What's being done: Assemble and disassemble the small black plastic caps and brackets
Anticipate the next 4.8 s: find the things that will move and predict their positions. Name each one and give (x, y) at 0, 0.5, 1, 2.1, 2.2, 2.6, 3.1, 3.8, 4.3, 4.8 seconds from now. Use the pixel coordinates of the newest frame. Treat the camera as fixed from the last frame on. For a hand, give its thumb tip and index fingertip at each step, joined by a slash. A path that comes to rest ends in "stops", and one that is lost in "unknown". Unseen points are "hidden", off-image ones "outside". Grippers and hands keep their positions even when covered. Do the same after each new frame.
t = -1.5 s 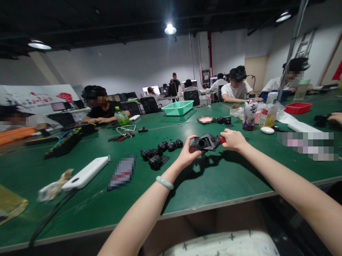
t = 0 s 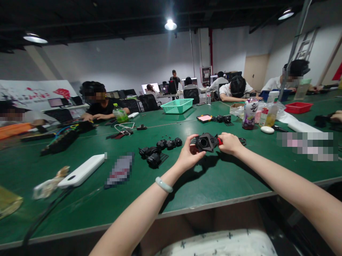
black cap and bracket assembly: (203, 143) (203, 143) (203, 141) (205, 150) (204, 150) (204, 148) stops
left hand: (206, 154)/(199, 137) (205, 154)/(199, 137) (205, 153)/(198, 135) (203, 160)/(205, 142) (203, 160)/(204, 142) (203, 158)/(204, 141) (207, 157)/(205, 139) stops

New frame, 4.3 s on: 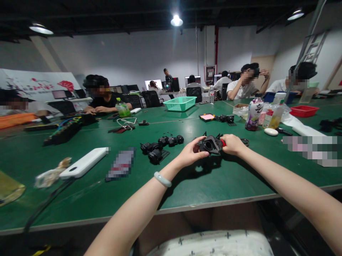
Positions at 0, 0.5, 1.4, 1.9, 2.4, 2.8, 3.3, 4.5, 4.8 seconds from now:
red-handled adjustable wrench: (223, 143) (223, 144) (223, 142) (223, 141) (228, 136) (224, 142) (223, 144) (219, 145) (218, 146)
black cap and bracket assembly: (207, 145) (206, 144) (206, 144) (206, 143) (198, 137) (205, 149) (208, 152) (204, 149) (202, 148)
left hand: (209, 155)/(207, 138) (209, 154)/(205, 137) (209, 154)/(204, 136) (210, 153)/(204, 135) (201, 144)/(196, 129) (201, 155)/(207, 142) (205, 159)/(210, 147) (210, 153)/(211, 144) (207, 147)/(209, 146)
right hand: (223, 145)/(222, 145) (223, 146)/(223, 147) (223, 146)/(222, 146) (222, 144)/(222, 144) (228, 139)/(228, 139) (222, 140)/(224, 140) (219, 142)/(222, 143) (220, 147)/(220, 145) (219, 148)/(218, 146)

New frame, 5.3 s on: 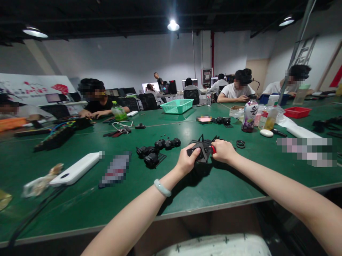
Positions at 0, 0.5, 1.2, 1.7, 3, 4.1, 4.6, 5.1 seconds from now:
red-handled adjustable wrench: (214, 149) (213, 150) (214, 148) (223, 140) (248, 129) (250, 136) (250, 138) (250, 140)
black cap and bracket assembly: (197, 151) (197, 152) (197, 151) (192, 148) (161, 152) hidden (163, 155) (163, 155)
left hand: (200, 149)/(202, 149) (201, 150)/(203, 147) (197, 147)/(202, 147) (191, 144)/(197, 142) (175, 150)/(174, 147) (173, 151)/(175, 142) (186, 149)/(182, 143) (184, 148)/(181, 144)
right hand: (214, 152)/(214, 150) (214, 152)/(213, 150) (214, 150)/(214, 149) (223, 141)/(224, 140) (245, 131)/(248, 132) (244, 138)/(251, 139) unknown

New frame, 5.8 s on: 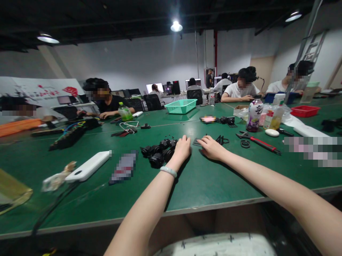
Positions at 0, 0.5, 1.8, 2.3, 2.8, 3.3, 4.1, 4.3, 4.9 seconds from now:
black slotted L-bracket: (200, 143) (204, 148) (203, 146) (206, 145) (207, 143) (199, 144) stops
left hand: (189, 146)/(190, 143) (200, 149)/(200, 143) (205, 152)/(204, 143) (207, 152)/(205, 141) (206, 149)/(202, 137) (198, 147)/(197, 141) (194, 151)/(192, 147) (198, 146)/(196, 140) (208, 152)/(207, 141)
right hand: (203, 150)/(197, 142) (207, 152)/(202, 147) (207, 149)/(205, 141) (207, 150)/(207, 136) (206, 156)/(207, 133) (215, 142)/(221, 131) (214, 144)/(215, 130) (211, 145)/(213, 129) (207, 155)/(206, 135)

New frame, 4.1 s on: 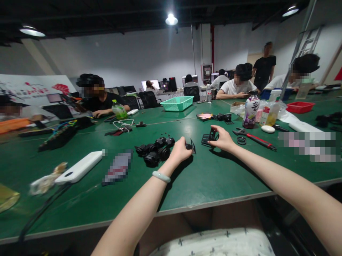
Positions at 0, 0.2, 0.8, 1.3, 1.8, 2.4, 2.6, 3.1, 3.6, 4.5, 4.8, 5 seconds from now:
round black plastic cap: (188, 146) (190, 140) (199, 143) (201, 145) (199, 146) (200, 151) stops
black slotted L-bracket: (210, 139) (207, 140) (204, 143) (204, 144) (202, 147) (201, 161) stops
black plastic ring nut: (223, 138) (223, 138) (223, 138) (223, 138) (223, 138) (223, 138) (223, 138) (222, 137) (223, 136) (203, 148) stops
left hand: (190, 150)/(188, 145) (194, 145)/(192, 139) (204, 151)/(203, 139) (204, 151)/(203, 139) (203, 155)/(203, 139) (208, 160)/(206, 144) (207, 160)/(205, 146) (205, 160)/(204, 148) stops
right hand: (210, 142)/(211, 127) (207, 144)/(208, 127) (203, 153)/(201, 133) (202, 155)/(200, 133) (203, 158)/(199, 138) (206, 164)/(202, 147) (213, 142)/(213, 142) (222, 141)/(219, 135) (222, 136)/(223, 131) (205, 156)/(202, 148) stops

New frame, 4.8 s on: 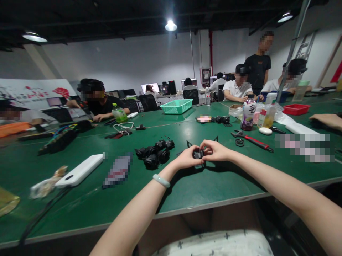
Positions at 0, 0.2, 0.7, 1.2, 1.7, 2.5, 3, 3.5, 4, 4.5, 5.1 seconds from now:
black slotted L-bracket: (199, 165) (199, 166) (198, 165) (199, 166) (198, 165) (199, 166) (199, 164) (198, 162) (197, 158) (198, 159) hidden
black plastic ring nut: (202, 151) (203, 152) (201, 152) (200, 151) (212, 146) (228, 143) stops
black plastic ring nut: (240, 142) (240, 142) (240, 142) (240, 142) (240, 142) (239, 141) (222, 129) (208, 140) (206, 143) (202, 145) (201, 148)
left hand: (203, 163)/(202, 151) (203, 163)/(202, 152) (203, 161)/(201, 150) (204, 162)/(202, 150) (203, 161)/(201, 150) (203, 162)/(202, 151) (203, 161)/(201, 150) (204, 158)/(202, 146) (202, 154)/(201, 143) (203, 155)/(200, 144) (204, 157)/(201, 145)
right hand: (205, 160)/(202, 152) (206, 160)/(203, 152) (206, 161)/(202, 152) (204, 162)/(201, 152) (213, 153)/(212, 149) (239, 146)/(237, 141) (223, 135)/(220, 126) (211, 147)/(206, 137) (210, 144)/(205, 141) (206, 152)/(202, 143) (205, 155)/(200, 146)

